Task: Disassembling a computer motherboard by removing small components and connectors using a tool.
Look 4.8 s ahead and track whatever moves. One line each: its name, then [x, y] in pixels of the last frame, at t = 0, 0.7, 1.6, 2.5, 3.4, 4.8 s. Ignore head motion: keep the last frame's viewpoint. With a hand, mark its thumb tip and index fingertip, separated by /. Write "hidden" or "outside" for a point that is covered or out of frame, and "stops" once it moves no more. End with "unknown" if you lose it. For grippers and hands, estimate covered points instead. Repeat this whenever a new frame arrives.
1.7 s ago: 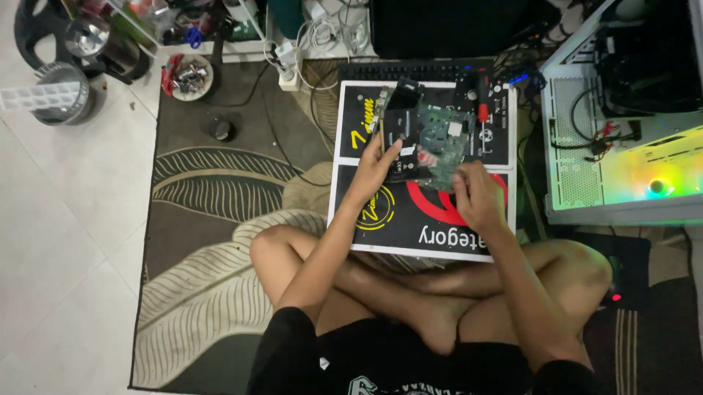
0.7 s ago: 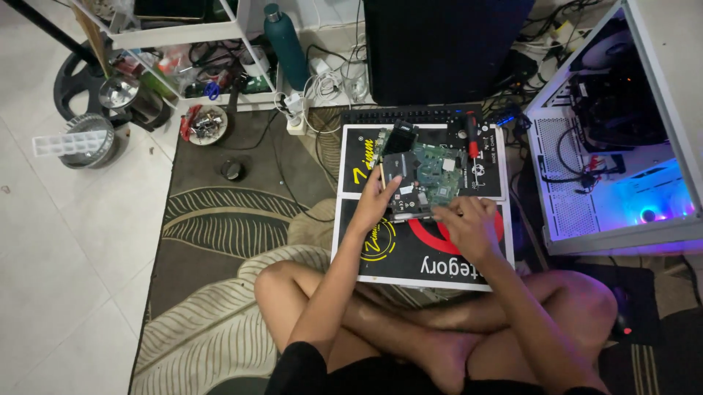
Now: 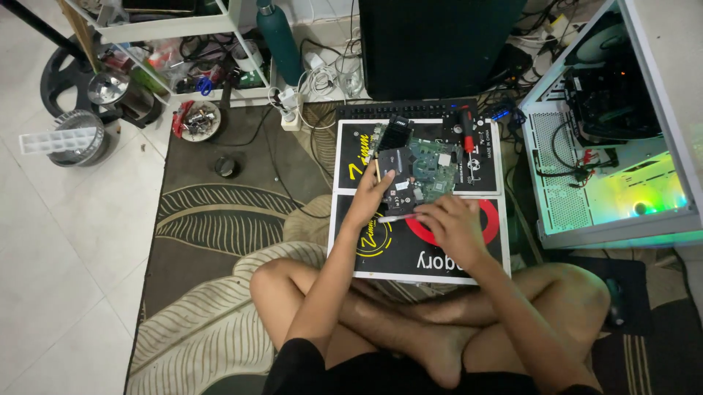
small black graphics card: [399, 182] [397, 181] [406, 190] [407, 192] stops
red and white toothbrush: [423, 215] [467, 203] [449, 211] [462, 198] [425, 224] [448, 200]
left hand: [393, 171]/[394, 160] [391, 171]/[394, 163] [402, 177]/[392, 162] [406, 182]/[405, 169] stops
right hand: [417, 218]/[417, 212] [464, 205]/[475, 208] [445, 210]/[453, 213] [463, 197]/[477, 203] [422, 223]/[434, 218] [447, 199]/[456, 202]

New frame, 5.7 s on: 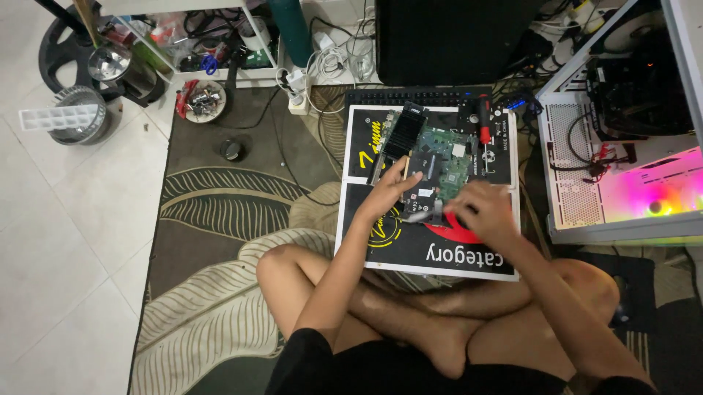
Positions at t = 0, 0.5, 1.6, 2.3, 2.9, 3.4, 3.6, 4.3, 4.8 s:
red and white toothbrush: [444, 211] [460, 190] [458, 190] [453, 181] [462, 162] [441, 184] [468, 176] [449, 213] [465, 191]
left hand: [421, 174]/[423, 162] [418, 174]/[422, 163] [430, 207]/[428, 162] [430, 211]/[429, 160] [433, 210]/[432, 157] [430, 211]/[427, 159] [427, 186]/[425, 159] [420, 173]/[421, 158] [420, 172]/[420, 159]
right hand: [444, 207]/[457, 209] [456, 189]/[463, 195] [452, 190]/[466, 190] [451, 181]/[462, 181] [457, 159]/[472, 164] [437, 185]/[458, 185] [468, 172]/[478, 173] [447, 214]/[458, 209] [461, 187]/[481, 199]

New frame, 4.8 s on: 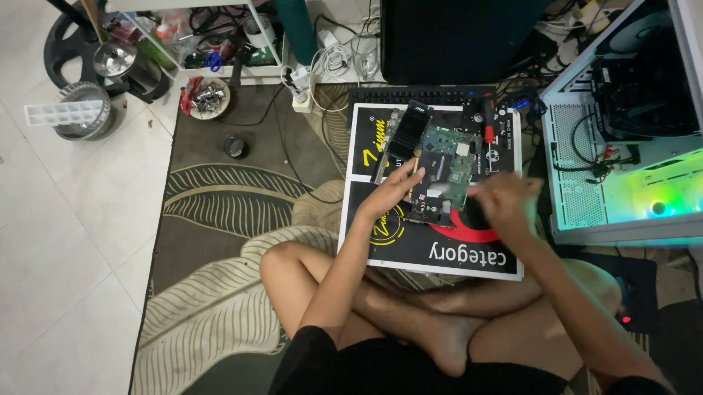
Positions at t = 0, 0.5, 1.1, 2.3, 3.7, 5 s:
small black graphics card: [433, 188] [433, 189] [432, 189] [432, 186] [431, 187] [416, 185]
red and white toothbrush: [468, 191] [468, 197] [467, 199] [449, 212] [477, 178] [471, 191]
left hand: [423, 172]/[423, 160] [422, 173]/[423, 160] [422, 174]/[423, 161] [426, 171]/[425, 160] [422, 170]/[422, 160] [417, 155]/[421, 159]
right hand: [464, 187]/[483, 199] [462, 198]/[475, 198] [467, 199]/[476, 199] [444, 214]/[455, 207] [475, 183]/[492, 184] [472, 188]/[469, 191]

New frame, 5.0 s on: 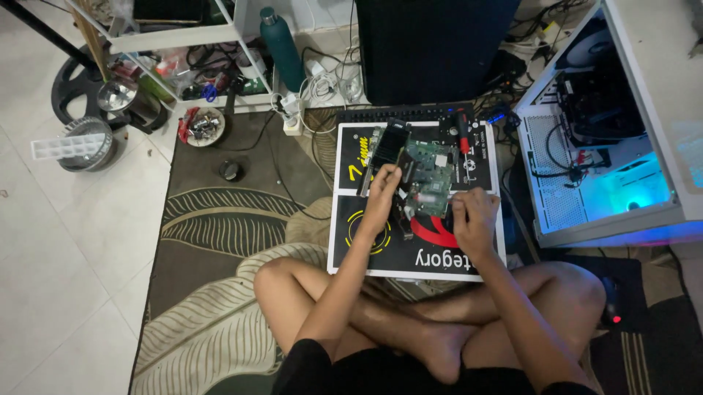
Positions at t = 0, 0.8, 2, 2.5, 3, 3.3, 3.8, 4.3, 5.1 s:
small black graphics card: [401, 199] [393, 200] [386, 203] [376, 193] [382, 192] [389, 197] [395, 197] [406, 184] [400, 179]
red and white toothbrush: [453, 201] [424, 223] [434, 216] [436, 207] [417, 235] [419, 248] [420, 253] [421, 238] [445, 203]
left hand: [399, 170]/[404, 174] [378, 169]/[395, 189] [365, 170]/[381, 186] [378, 184]/[397, 173] [387, 179]/[417, 172] [389, 176]/[421, 170] [393, 195]/[429, 176] [376, 174]/[410, 176] [398, 186]/[399, 176]
right hand: [453, 198]/[451, 202] [416, 222]/[433, 216] [427, 213]/[441, 214] [429, 206]/[445, 208] [406, 229]/[413, 213] [408, 231]/[405, 223] [412, 226]/[411, 223] [422, 214]/[423, 206] [444, 198]/[449, 206]

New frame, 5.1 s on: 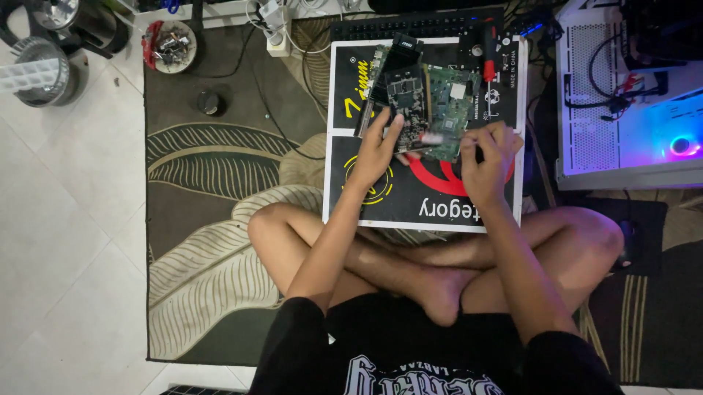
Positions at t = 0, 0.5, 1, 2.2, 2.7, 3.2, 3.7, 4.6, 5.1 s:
small black graphics card: [409, 109] [420, 115] [418, 114] [417, 112] [423, 114] [423, 118] stops
red and white toothbrush: [461, 140] [445, 146] [449, 145] [450, 142] [463, 124] [464, 120] [469, 113] stops
left hand: [405, 119]/[408, 104] [404, 123]/[412, 121] [401, 120]/[411, 123] [399, 119]/[409, 113] [435, 144]/[415, 110] [430, 147]/[419, 123] [429, 145]/[418, 135] [429, 145]/[419, 138] [432, 146]/[416, 148]
right hand: [461, 134]/[465, 144] [437, 139]/[457, 134] [444, 142]/[460, 141] [440, 141]/[464, 140] [470, 123]/[472, 129] [474, 127]/[470, 126] [478, 125]/[473, 121] [470, 126]/[466, 130] [472, 127]/[467, 129]

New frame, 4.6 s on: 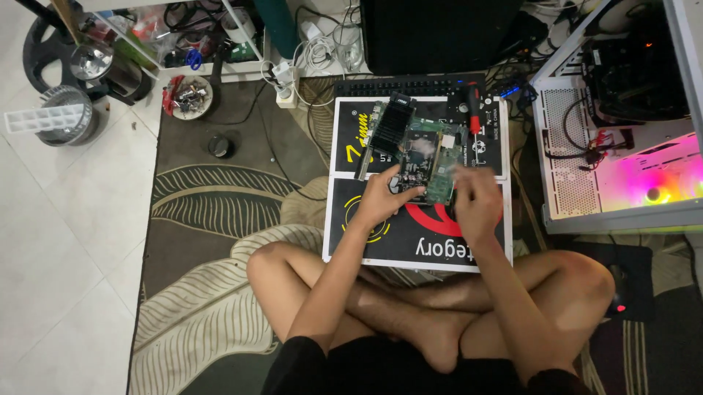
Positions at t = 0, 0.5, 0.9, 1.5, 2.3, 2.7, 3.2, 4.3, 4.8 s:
small black graphics card: [417, 165] [419, 166] [415, 161] [405, 157] [393, 151] [399, 154] stops
red and white toothbrush: [448, 163] [451, 161] [427, 177] [456, 162] [434, 181] [436, 183] [433, 185] stops
left hand: [421, 189]/[412, 183] [423, 190]/[409, 191] [418, 190]/[408, 177] [384, 161]/[401, 157] [384, 158]/[394, 161] [388, 160]/[399, 168] [386, 160]/[395, 166] [389, 160]/[399, 173] [389, 160]/[398, 173]
right hand: [457, 173]/[453, 177] [459, 175]/[455, 176] [436, 185]/[435, 183] [458, 173]/[457, 174] [440, 181]/[438, 179] [441, 181]/[443, 183] [436, 183]/[440, 183] [439, 183]/[442, 183] [434, 185]/[436, 183]

